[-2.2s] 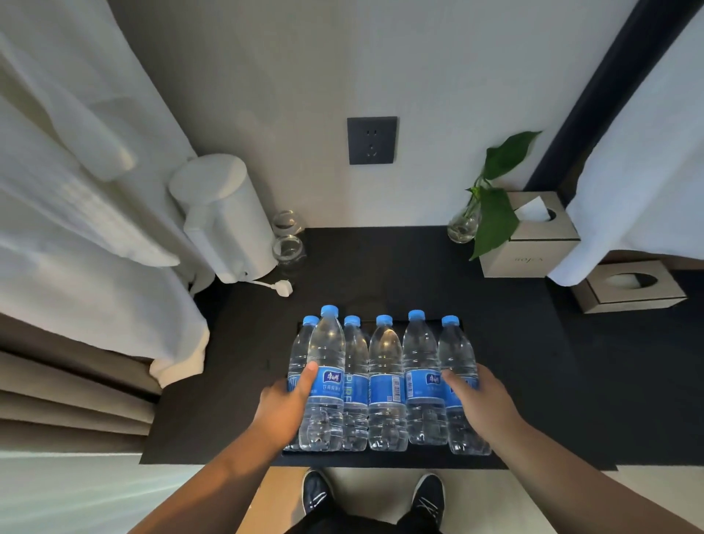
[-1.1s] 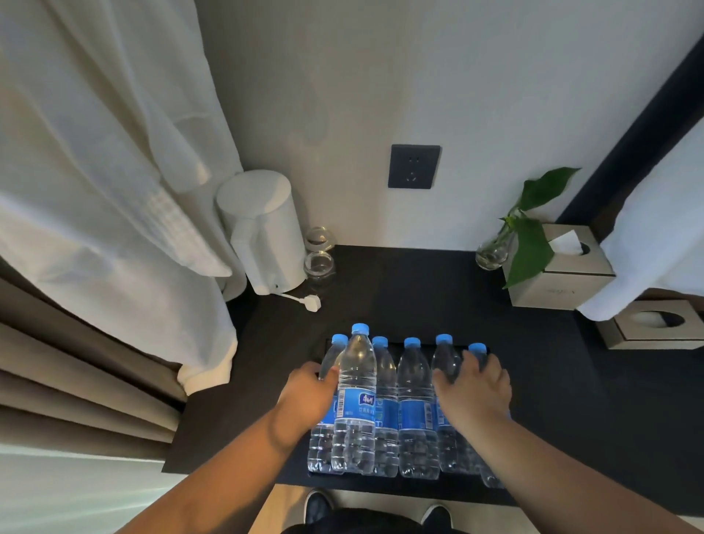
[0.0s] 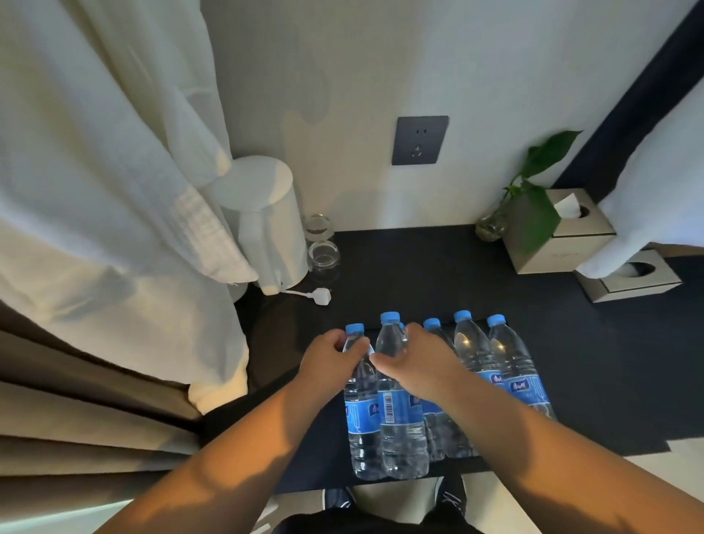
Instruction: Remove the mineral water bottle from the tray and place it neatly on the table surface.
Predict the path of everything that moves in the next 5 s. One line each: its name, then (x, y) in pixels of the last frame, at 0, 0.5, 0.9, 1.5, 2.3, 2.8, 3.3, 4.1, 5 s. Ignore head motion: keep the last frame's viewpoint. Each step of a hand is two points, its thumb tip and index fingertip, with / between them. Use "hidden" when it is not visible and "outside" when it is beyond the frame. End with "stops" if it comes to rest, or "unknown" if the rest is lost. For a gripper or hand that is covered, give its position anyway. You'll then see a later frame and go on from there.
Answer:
clear water bottle with blue cap: (362, 407) (370, 383) (378, 289) (371, 231) stops
clear water bottle with blue cap: (398, 401) (407, 385) (413, 289) (399, 233) stops
clear water bottle with blue cap: (430, 414) (430, 414) (430, 414) (430, 414) (430, 414) (418, 395) (403, 394) (401, 303) (367, 265)
clear water bottle with blue cap: (452, 424) (452, 424) (452, 424) (452, 424) (452, 424) (452, 391) (446, 395) (460, 302) (436, 237)
left hand: (366, 338)/(358, 349) (381, 349)/(370, 323) (390, 273)/(378, 242) (380, 222)/(367, 202) (408, 321)/(389, 324) (426, 346)/(400, 370) (409, 350)/(400, 359) (411, 280)/(410, 261) (385, 254)/(365, 233)
right hand: (372, 356)/(399, 348) (400, 309)/(410, 337) (413, 224)/(412, 244) (396, 204)/(396, 200) (433, 303)/(435, 301) (431, 337)/(443, 346) (417, 332)/(435, 348) (443, 253)/(458, 263) (437, 211)/(443, 208)

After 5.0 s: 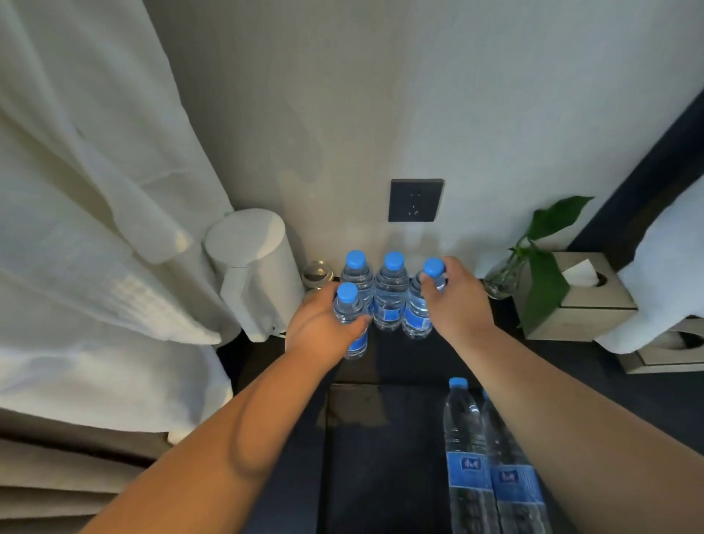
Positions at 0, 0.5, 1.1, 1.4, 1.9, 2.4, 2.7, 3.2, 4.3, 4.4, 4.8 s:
clear water bottle with blue cap: (389, 295) (389, 295) (389, 295) (389, 295) (389, 295) (389, 295) (389, 295) (389, 295) (388, 277) (387, 272) (387, 269)
clear water bottle with blue cap: (469, 465) (469, 465) (469, 465) (463, 464) (456, 464) (414, 381) (397, 340) (397, 331) (390, 333) stops
clear water bottle with blue cap: (516, 480) (516, 480) (516, 480) (542, 486) (530, 480) (478, 397) (443, 349) (432, 338) stops
left hand: (366, 316)/(350, 292) (374, 325)/(333, 307) (466, 407)/(443, 420) (474, 399)/(452, 416) (457, 397)/(449, 405) (424, 332)/(417, 312) (407, 317)/(398, 293) (402, 318)/(391, 297) (362, 258)/(353, 259) (362, 252)/(355, 254) (361, 244)/(359, 241)
right hand: (426, 274)/(435, 270) (450, 347)/(461, 329) (485, 401)/(500, 390) (478, 395)/(498, 400) (469, 383)/(495, 403) (447, 323)/(462, 332) (437, 305)/(448, 311) (431, 313)/(438, 309) (383, 254)/(391, 246) (386, 249)/(392, 242) (390, 242)/(389, 236)

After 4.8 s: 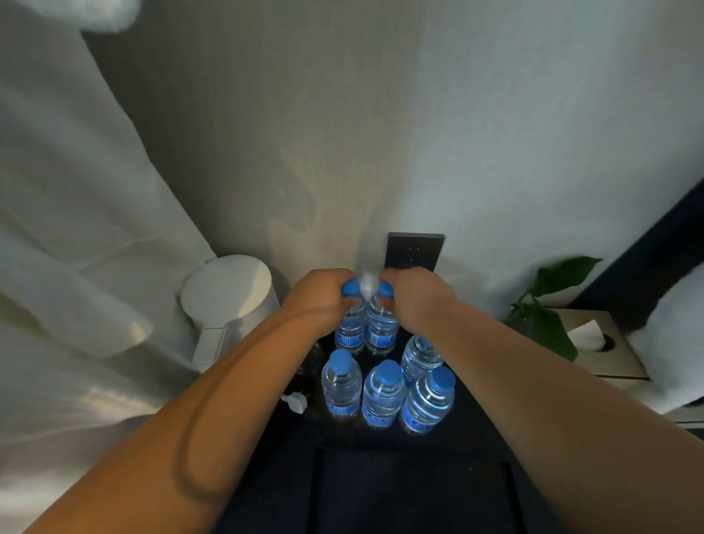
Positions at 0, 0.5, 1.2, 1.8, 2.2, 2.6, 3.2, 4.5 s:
clear water bottle with blue cap: (351, 322) (352, 320) (353, 321) (353, 321) (352, 321) (352, 322) (351, 324) (367, 367)
left hand: (355, 298)/(352, 293) (349, 297)/(350, 285) (350, 295)/(349, 290) (346, 295)/(347, 291) (347, 295)/(347, 290) (347, 295)/(350, 288) (351, 294)/(350, 285) (366, 303)/(393, 280)
right hand: (386, 295)/(384, 288) (387, 294)/(386, 284) (387, 295)/(385, 282) (376, 292)/(385, 276) (372, 289)/(397, 283) (384, 293)/(395, 278) (378, 294)/(396, 288) (420, 332)/(429, 318)

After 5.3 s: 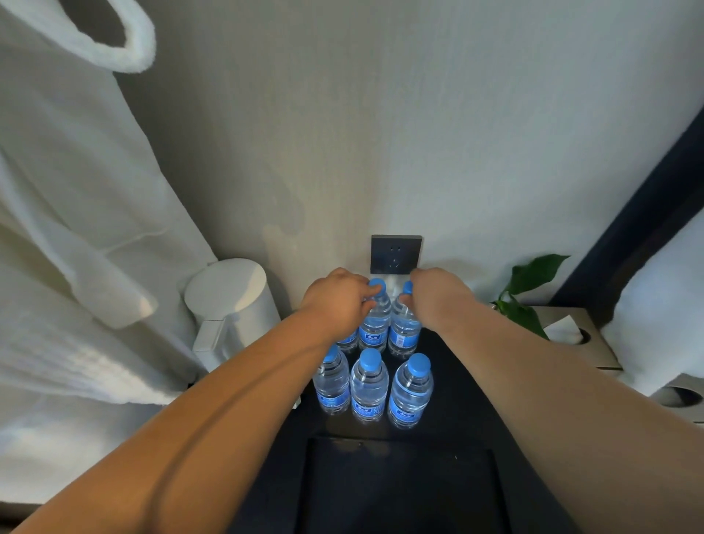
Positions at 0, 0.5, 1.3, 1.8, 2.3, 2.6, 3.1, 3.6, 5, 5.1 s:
clear water bottle with blue cap: (332, 383) (332, 383) (332, 383) (332, 383) (332, 383) (332, 383) (334, 378) (333, 367) (331, 351) (333, 351)
clear water bottle with blue cap: (405, 324) (403, 322) (403, 323) (404, 322) (403, 324) (403, 324) (409, 299) stops
clear water bottle with blue cap: (368, 388) (368, 388) (368, 388) (368, 388) (368, 388) (368, 388) (369, 389) (367, 369) (368, 354) (369, 352)
left hand: (370, 298)/(374, 288) (369, 294)/(376, 288) (369, 296)/(378, 285) (363, 298)/(379, 280) (367, 302)/(379, 279) (361, 300)/(370, 272) (344, 356)/(336, 342) (341, 345)/(328, 339) (338, 322)/(332, 315) (337, 322)/(332, 314)
right hand: (401, 292)/(415, 285) (402, 292)/(414, 284) (399, 291)/(417, 278) (400, 290)/(415, 280) (403, 292)/(416, 279) (409, 294)/(415, 275) (355, 369)/(369, 351) (361, 344)/(368, 333) (371, 326)/(369, 316) (372, 325)/(370, 314)

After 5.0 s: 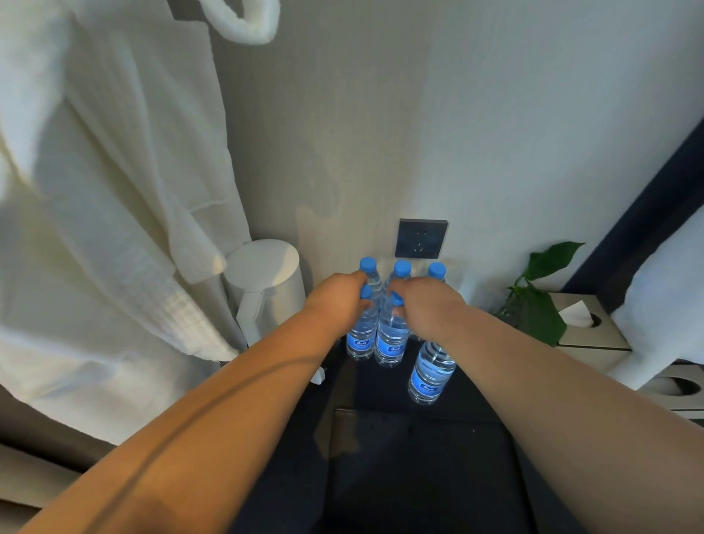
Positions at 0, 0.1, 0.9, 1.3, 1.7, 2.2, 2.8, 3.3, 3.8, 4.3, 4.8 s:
clear water bottle with blue cap: (361, 326) (362, 326) (361, 326) (361, 325) (362, 325) (382, 354) stops
clear water bottle with blue cap: (431, 371) (431, 371) (431, 371) (431, 371) (431, 371) (430, 364) (426, 348) (423, 329) stops
left hand: (368, 299)/(362, 292) (368, 299)/(362, 292) (369, 298)/(362, 288) (369, 300)/(364, 280) (369, 297)/(364, 278) (374, 298)/(367, 274) (398, 310)/(403, 282) (395, 313)/(401, 283) (392, 312)/(401, 284) (401, 313)/(400, 283) (395, 318)/(399, 284)
right hand: (399, 304)/(396, 295) (399, 303)/(397, 293) (392, 301)/(405, 290) (395, 298)/(407, 294) (395, 296)/(406, 286) (400, 318)/(424, 306) (426, 320)/(437, 306) (428, 299)/(432, 286) (423, 303)/(438, 288) (426, 307)/(434, 285) (429, 302)/(439, 284)

